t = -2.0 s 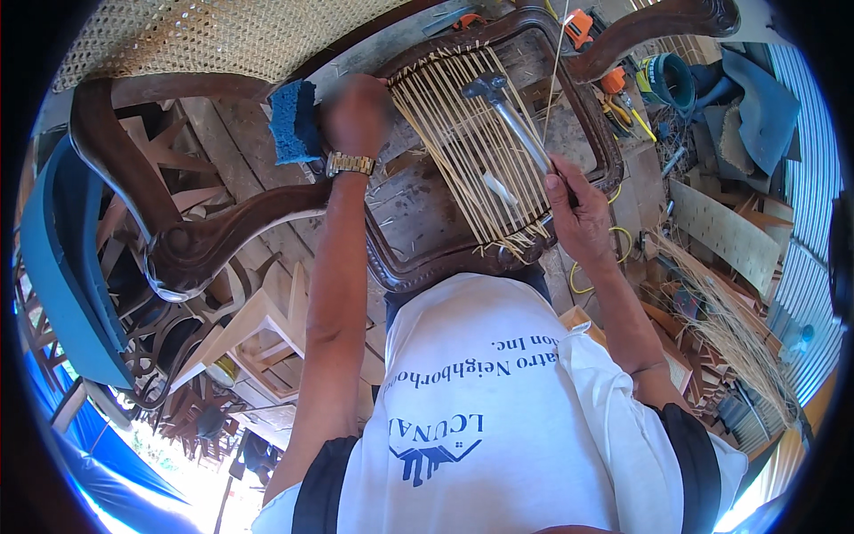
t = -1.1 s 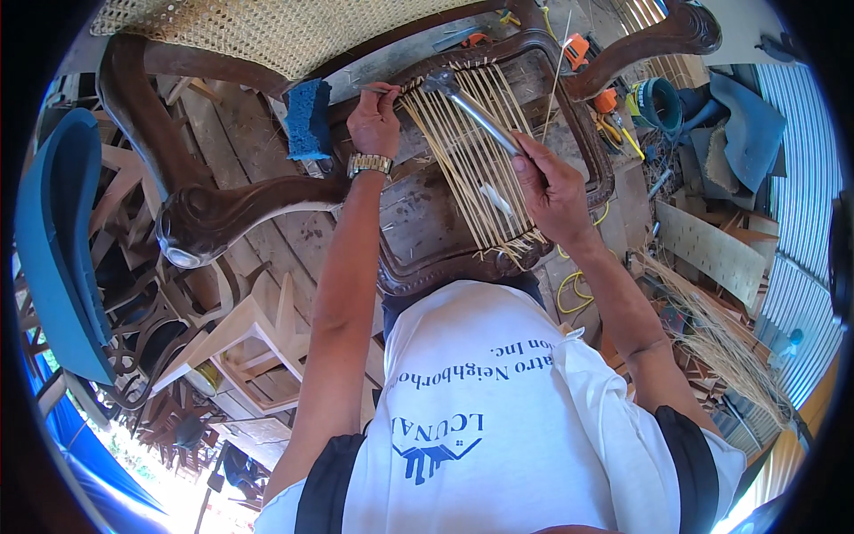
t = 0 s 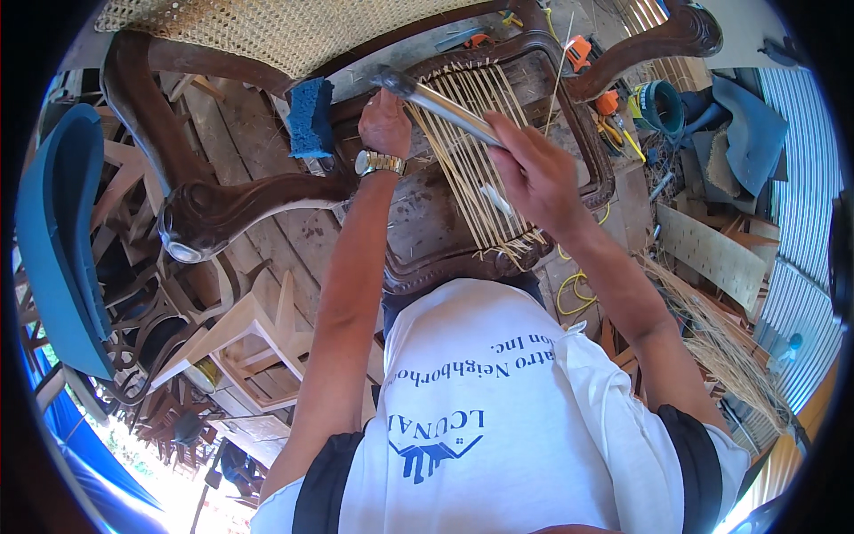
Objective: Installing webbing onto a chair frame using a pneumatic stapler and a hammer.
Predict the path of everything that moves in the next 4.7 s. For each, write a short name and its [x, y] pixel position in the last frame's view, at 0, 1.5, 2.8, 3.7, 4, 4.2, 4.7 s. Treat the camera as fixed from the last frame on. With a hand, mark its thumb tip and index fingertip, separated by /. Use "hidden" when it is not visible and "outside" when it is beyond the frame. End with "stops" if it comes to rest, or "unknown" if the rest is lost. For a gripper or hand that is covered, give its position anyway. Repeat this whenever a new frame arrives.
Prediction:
metal-shafted hammer: [460, 117] [478, 107] [484, 113] [527, 119] [519, 123] [512, 124] [501, 129]
thin metal punch: hidden [399, 94] [397, 93] [368, 104] [364, 98] [367, 97] [378, 92]
right hand: [496, 150]/[493, 114] [507, 147]/[508, 114] [511, 150]/[513, 118] [546, 159]/[548, 133] [538, 160]/[540, 136] [533, 164]/[535, 140] [523, 166]/[523, 142]

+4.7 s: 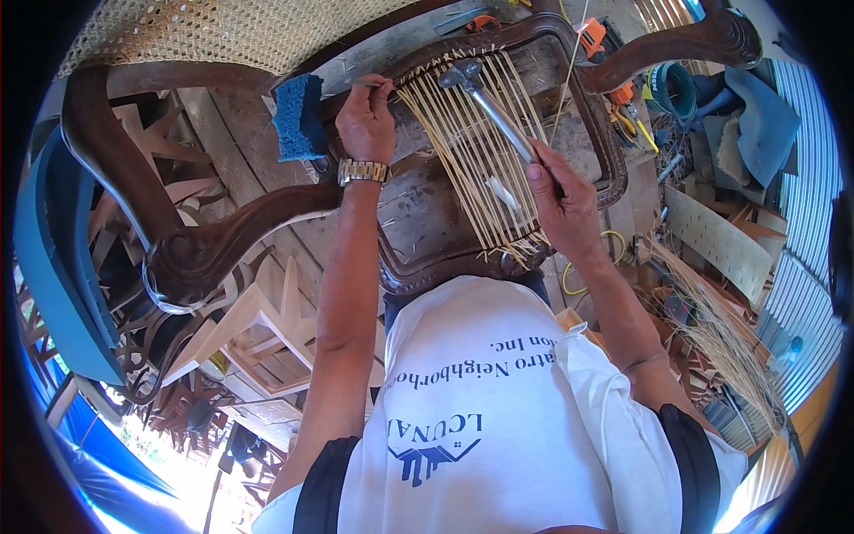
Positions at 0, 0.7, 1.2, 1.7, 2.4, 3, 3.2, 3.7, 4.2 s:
metal-shafted hammer: [507, 127] [508, 123] [494, 114] [498, 115] [483, 113] [460, 100] [457, 99] [458, 103] [518, 97]
right hand: [531, 169]/[531, 141] [532, 166]/[533, 139] [523, 154]/[522, 123] [526, 154]/[524, 124] [511, 152]/[511, 121] [492, 137]/[487, 98] [491, 143]/[491, 98] [487, 136]/[485, 99] [540, 157]/[545, 118]

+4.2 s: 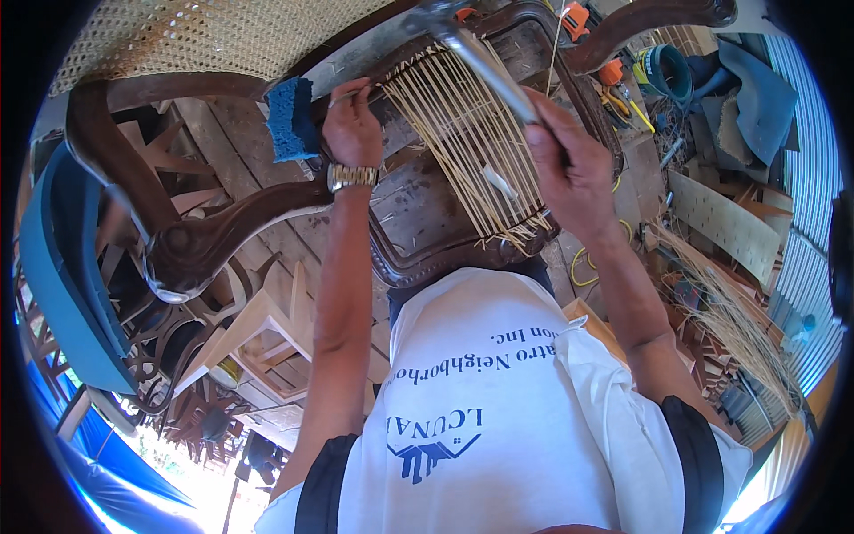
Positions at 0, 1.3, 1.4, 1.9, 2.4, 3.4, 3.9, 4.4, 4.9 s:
metal-shafted hammer: [496, 79] [450, 90] [433, 86] [460, 83] [445, 86] [439, 94] [431, 100] [517, 89] [468, 94]
left hand: [362, 88]/[362, 84] [380, 82]/[378, 80] [375, 80]/[373, 78] [378, 80]/[375, 78] [374, 84]/[374, 79] [374, 84]/[370, 83] [373, 86]/[366, 79] [372, 75]/[369, 74] [376, 76]/[373, 77]
right hand: [524, 136]/[525, 97] [488, 127]/[483, 86] [476, 124]/[469, 84] [492, 122]/[490, 86] [482, 120]/[478, 87] [481, 129]/[472, 93] [470, 135]/[463, 98] [537, 138]/[540, 104] [502, 136]/[502, 102]

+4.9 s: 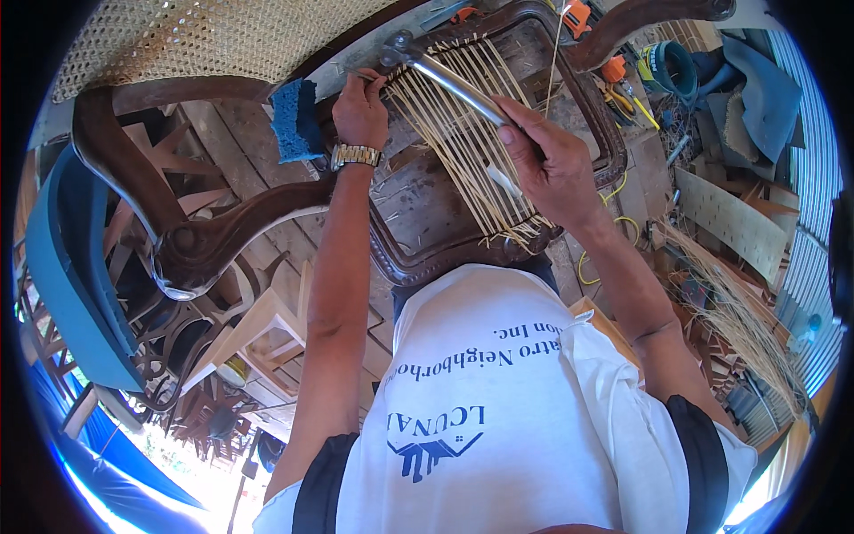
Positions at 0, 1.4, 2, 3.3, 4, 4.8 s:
metal-shafted hammer: [468, 93] [431, 93] [655, 162] [575, 112] stops
thin metal punch: [360, 76] [371, 82] [361, 155] [387, 176] [413, 187] [413, 187]
thin rattan cane strand: [435, 152] [435, 152] [435, 152] [435, 152] [439, 169] [432, 159]
left hand: [379, 77]/[376, 78] [384, 81]/[381, 78] [389, 158]/[386, 156] [400, 171]/[393, 183] [396, 92]/[390, 98] [397, 95]/[394, 96]
right hand: [502, 134]/[501, 100] [475, 128]/[467, 91] [646, 188]/[647, 185] [632, 185]/[648, 169] [482, 194]/[480, 176] [404, 96]/[393, 82]

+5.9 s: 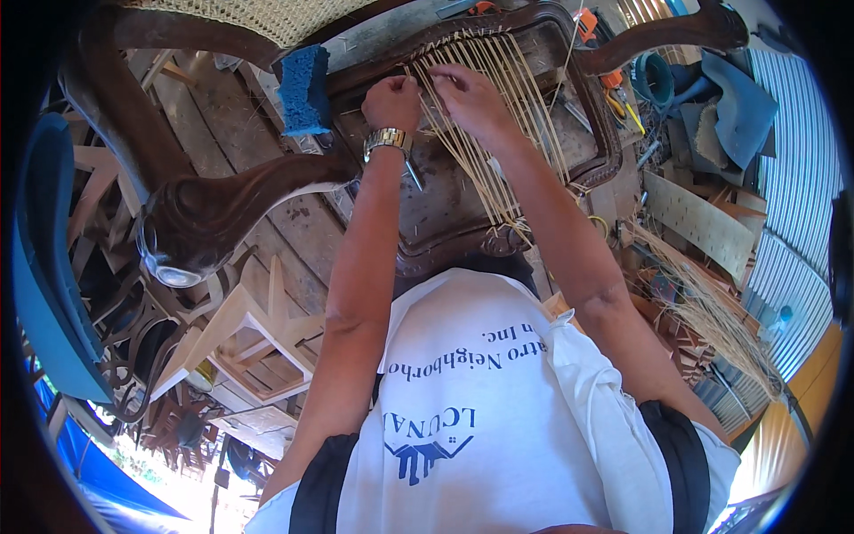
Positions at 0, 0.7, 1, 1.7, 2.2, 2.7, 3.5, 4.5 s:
thin rattan cane strand: [455, 154] [454, 165] [463, 192] [469, 198] [459, 180] [465, 184] [446, 172] [451, 167]
left hand: [411, 78]/[403, 83] [425, 105]/[425, 112] [431, 130]/[429, 138] [455, 175]/[454, 178] [456, 185]/[457, 186] [459, 189]/[459, 187] [456, 213]/[458, 208] [469, 226]/[462, 226]
right hand: [432, 83]/[425, 75] [461, 191]/[468, 195] [529, 302]/[534, 304] [529, 251]/[533, 229] [480, 244]/[480, 231] [480, 225]/[469, 228] [475, 232]/[471, 230] [481, 239]/[479, 238]

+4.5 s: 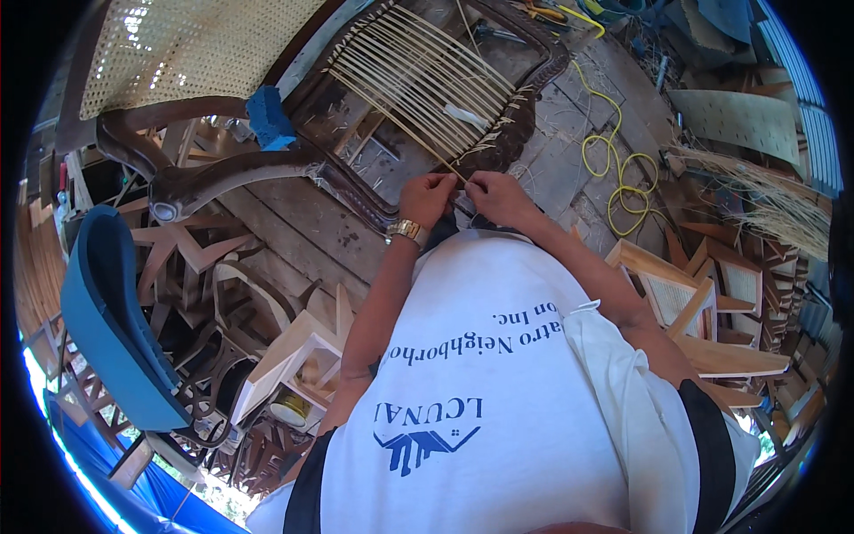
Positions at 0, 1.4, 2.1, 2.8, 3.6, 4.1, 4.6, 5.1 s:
left hand: [453, 177]/[452, 182] [453, 180]/[440, 155] [429, 153]/[409, 140] [446, 158]/[432, 145] [447, 164]/[442, 159] [447, 170]/[446, 163] [448, 173]/[446, 166] [447, 164]/[449, 164]
right hand: [468, 185]/[471, 188] [476, 190]/[479, 198] [476, 188]/[480, 198] [476, 191]/[483, 198] [462, 174]/[462, 173] stops

